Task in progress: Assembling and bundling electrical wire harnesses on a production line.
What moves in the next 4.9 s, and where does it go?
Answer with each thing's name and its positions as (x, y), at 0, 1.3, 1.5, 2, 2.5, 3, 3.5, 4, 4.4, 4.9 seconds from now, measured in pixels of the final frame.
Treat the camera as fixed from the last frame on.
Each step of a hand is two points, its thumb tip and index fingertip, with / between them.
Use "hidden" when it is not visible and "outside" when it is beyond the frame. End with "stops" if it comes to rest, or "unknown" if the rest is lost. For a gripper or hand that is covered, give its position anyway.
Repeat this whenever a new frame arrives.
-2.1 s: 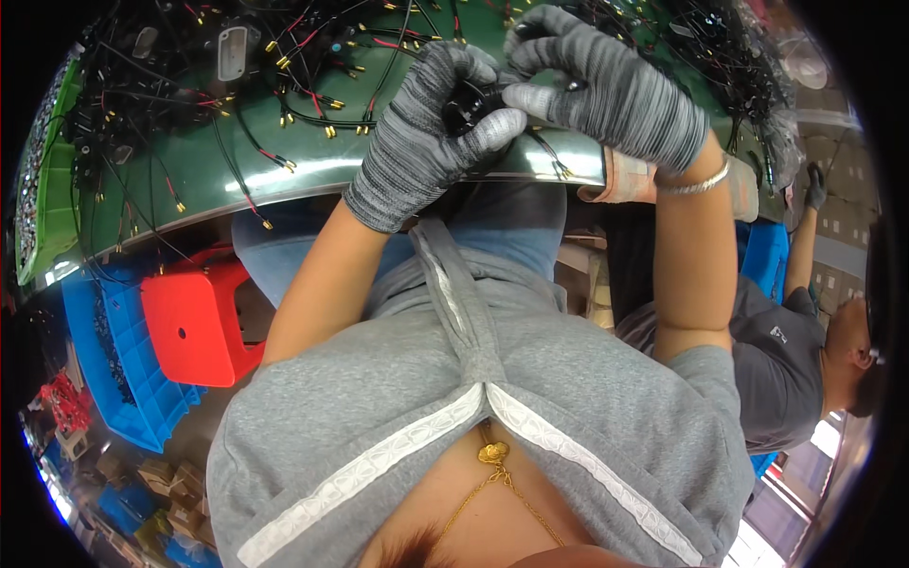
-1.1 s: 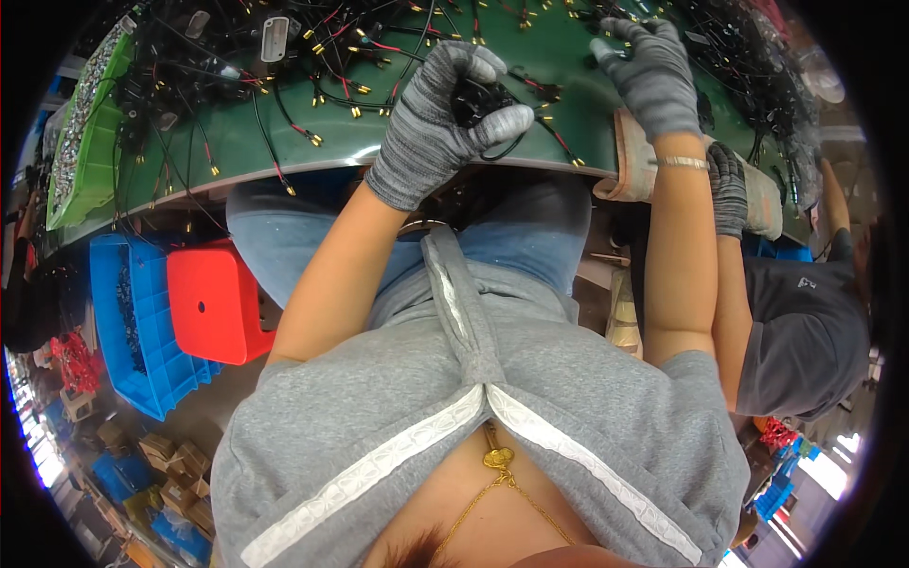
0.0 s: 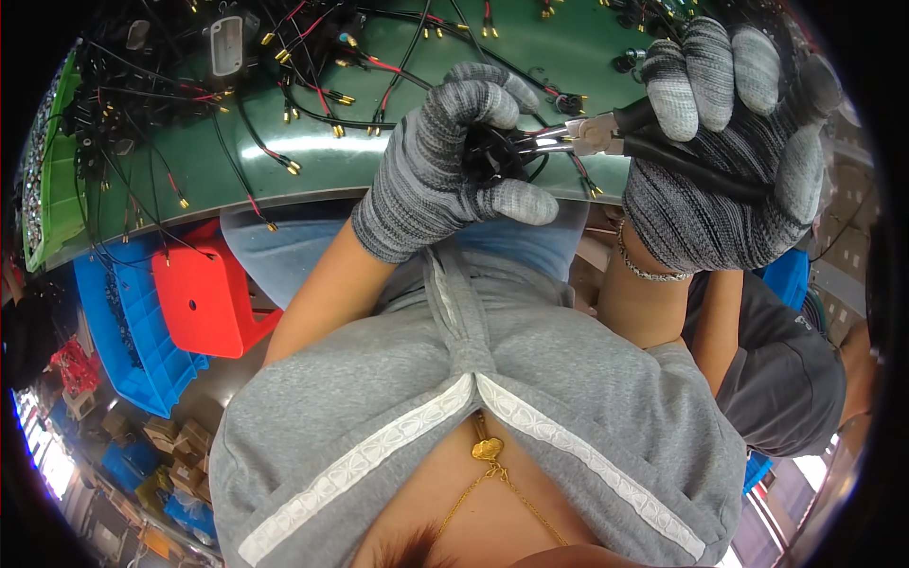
black switch housing with cable: (491, 152) (488, 132) hidden hidden hidden hidden hidden hidden hidden hidden
black-handled pliers: (625, 135) (678, 120) (680, 147) (728, 173) hidden hidden hidden hidden hidden hidden
black housing with cable and open reservoir: hidden hidden hidden hidden hidden (451, 116) (388, 80) (380, 75) (401, 91) (410, 93)
metal piston with spring: hidden hidden hidden hidden hidden hidden hidden (549, 15) (549, 15) (570, 6)
left hand: (537, 225)/(508, 110) (537, 165)/(512, 113) unknown

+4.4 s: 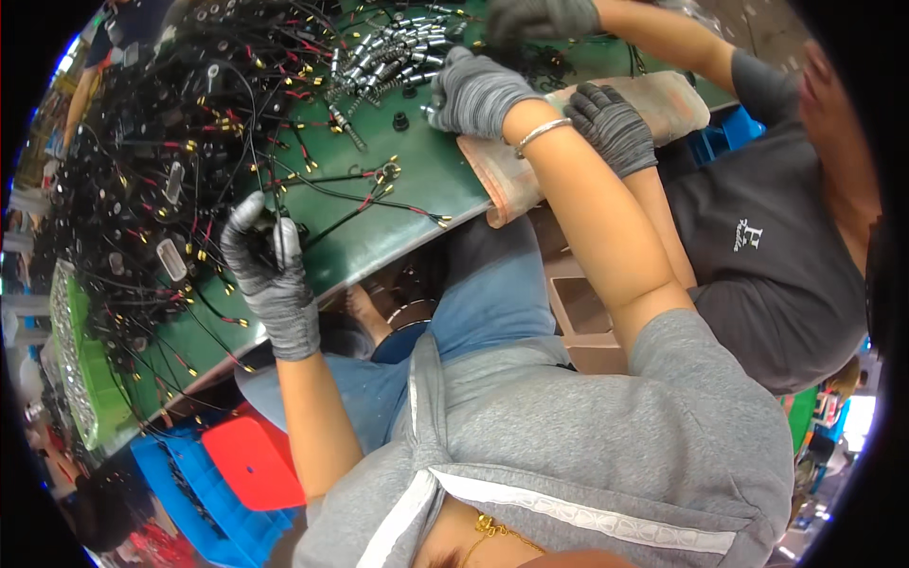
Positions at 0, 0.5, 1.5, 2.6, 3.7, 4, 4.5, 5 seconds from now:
black-handled pliers: hidden hidden (370, 88) (339, 173) (323, 131) (326, 125) (334, 124) (338, 129)
black housing with cable and open reservoir: (270, 244) (274, 242) (286, 226) (299, 234) (293, 225) (280, 232) (288, 234) (287, 227)
metal piston with spring: (344, 124) (332, 113) (290, 80) (258, 211) (272, 252) (275, 261) hidden hidden
left hand: (286, 226)/(253, 205) (298, 227)/(261, 201) (227, 207)/(291, 174) (246, 195)/(302, 183) (262, 210)/(279, 179) (230, 236)/(286, 230) (279, 228)/(306, 234) (293, 222)/(302, 205)
right hand: (440, 113)/(451, 98) (337, 104)/(332, 83) (340, 59)/(348, 13) (322, 182)/(289, 135) (335, 99)/(318, 36) (349, 100)/(328, 32) (349, 83)/(337, 23) (331, 108)/(307, 52)

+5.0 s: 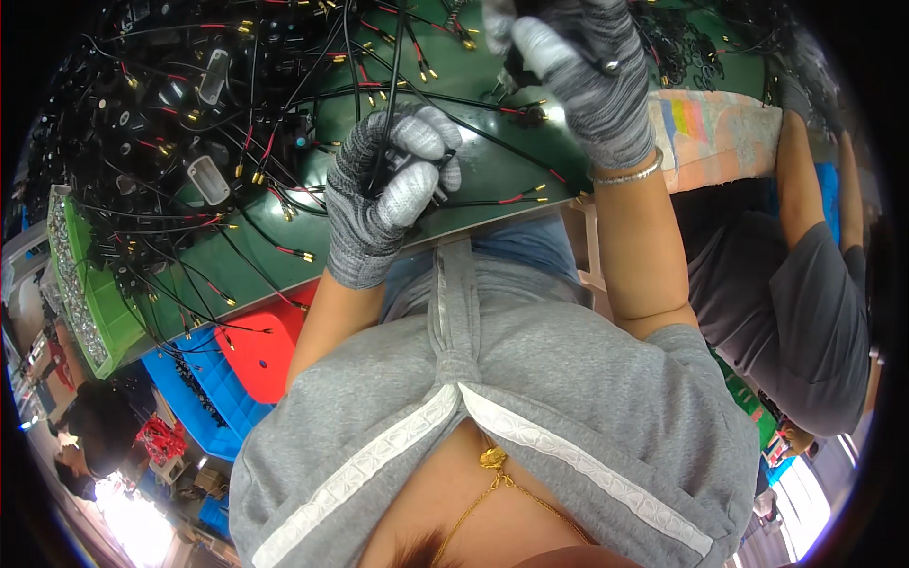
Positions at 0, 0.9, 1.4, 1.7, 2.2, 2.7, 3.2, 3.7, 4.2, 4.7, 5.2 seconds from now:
black-handled pliers: (520, 68) (503, 100) (501, 95) (497, 94) (509, 86) (461, 140) hidden hidden hidden hidden hidden
black housing with cable and open reservoir: (412, 177) (419, 175) (418, 175) (415, 178) (422, 186) (422, 169) (449, 156) (449, 162) (453, 161) (442, 179) (419, 175)
left hand: (430, 180)/(432, 145) (429, 150)/(436, 111) (436, 148)/(445, 133) (446, 157)/(449, 137) (424, 159)/(426, 131) (423, 132)/(429, 105) (404, 130)/(438, 124) (419, 131)/(420, 78) (421, 142)/(427, 81) (434, 152)/(447, 96) (402, 136)/(436, 114)
right hand: (513, 33)/outside (483, 37)/outside (485, 32)/outside (520, 27)/outside (493, 16)/outside (419, 178)/(387, 63) (453, 230)/(422, 143) (460, 225)/(494, 187) (452, 217)/(492, 208) (448, 219)/(479, 213) (429, 225)/(445, 202)

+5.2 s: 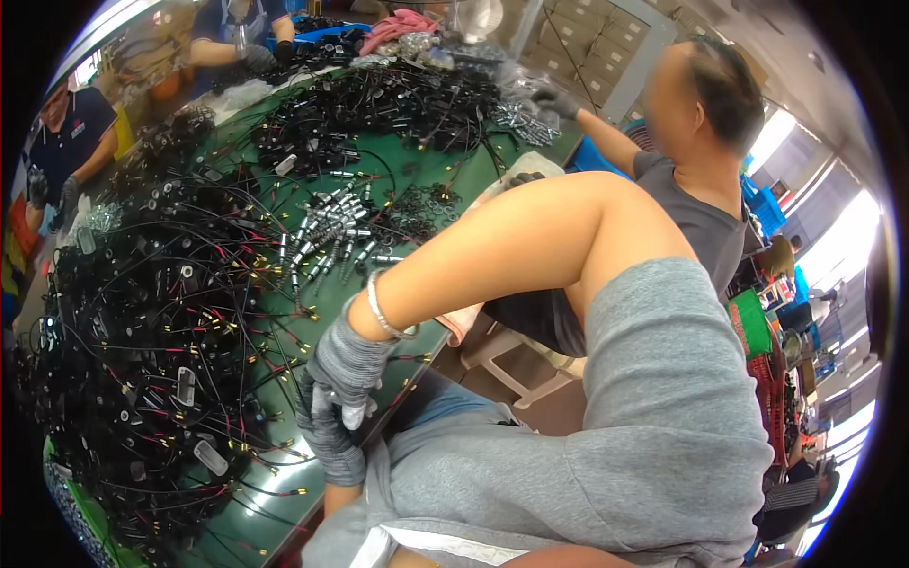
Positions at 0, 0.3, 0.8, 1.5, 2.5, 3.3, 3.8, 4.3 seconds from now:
black-handled pliers: hidden hidden hidden hidden (369, 375) (410, 372) (396, 376) (385, 375)
black housing with cable and open reservoir: (335, 403) (348, 397) (352, 397) (355, 404) (353, 402) (376, 400) (376, 402) (367, 398)
left hand: (313, 386)/(323, 365) (327, 381)/(331, 362) (326, 384)/(331, 360) (329, 391)/(325, 362) (324, 383)/(315, 355) (341, 376)/(343, 361) (347, 372)/(347, 359) (346, 373)/(350, 371)
right hand: (357, 425)/(359, 411) (369, 420)/(340, 397) (378, 433)/(347, 399) (375, 430)/(383, 409) (359, 412)/(386, 395) (410, 367)/(381, 374) (400, 399)/(396, 395) (390, 406)/(387, 393)

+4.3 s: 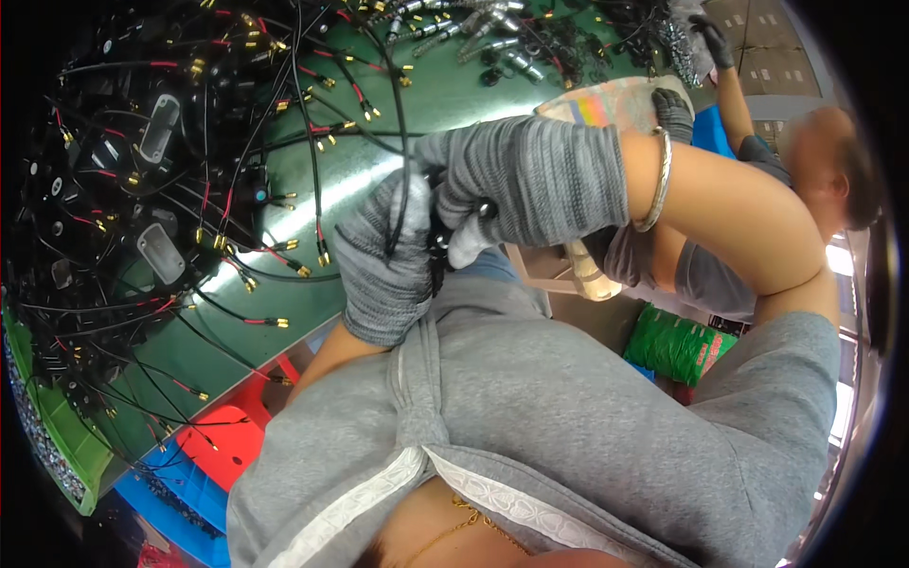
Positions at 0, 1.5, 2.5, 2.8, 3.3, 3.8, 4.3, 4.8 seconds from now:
black-handled pliers: (480, 210) (523, 152) (516, 154) (515, 160) (516, 144) (515, 146) (514, 142) (503, 145)
black housing with cable and open reservoir: (439, 230) (393, 233) (405, 234) (406, 232) (426, 238) (425, 239) (424, 239) (418, 233)
metal piston with spring: hidden (370, 222) hidden hidden (421, 239) (421, 241) (421, 243) (414, 236)
left hand: (431, 183)/(427, 181) (318, 236)/(367, 167) (448, 243)/(428, 205) (455, 232)/(433, 201) (403, 196)/(420, 180) (392, 193)/(415, 188) (398, 198)/(409, 184) (379, 188)/(405, 180)
right hand: (469, 255)/(469, 235) (588, 88)/(560, 62) (574, 105)/(557, 51) (596, 100)/(567, 44) (590, 75)/(581, 38) (593, 86)/(587, 44) (580, 73)/(576, 36) (562, 78)/(556, 42)

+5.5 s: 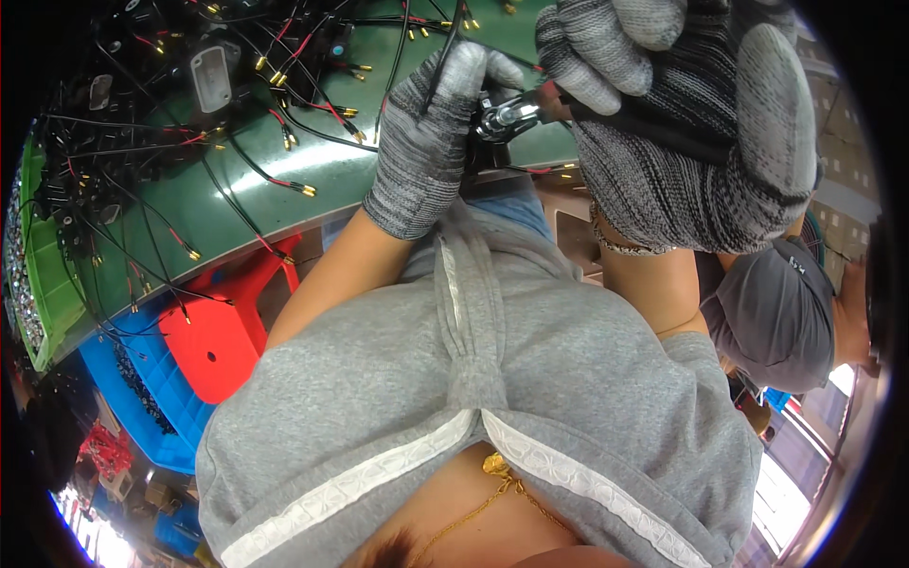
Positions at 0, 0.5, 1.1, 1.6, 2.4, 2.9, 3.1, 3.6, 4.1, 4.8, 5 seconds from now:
black-handled pliers: (575, 108) (570, 119) (570, 119) (584, 130) (567, 122) (578, 115) (603, 109) (569, 114) (522, 87) (552, 123) hidden
black housing with cable and open reservoir: (486, 125) (491, 132) (489, 132) (493, 138) (490, 133) (490, 136) (492, 137) (487, 139) (492, 138) (488, 140) (480, 144)
left hand: (473, 49)/(513, 81) (461, 51)/(499, 84) (463, 50)/(496, 91) (478, 55)/(502, 93) (469, 51)/(490, 98) (470, 48)/(496, 88) (476, 58)/(501, 99) (456, 63)/(486, 93) (472, 70)/(492, 103) (465, 53)/(495, 97) (465, 60)/(482, 88)

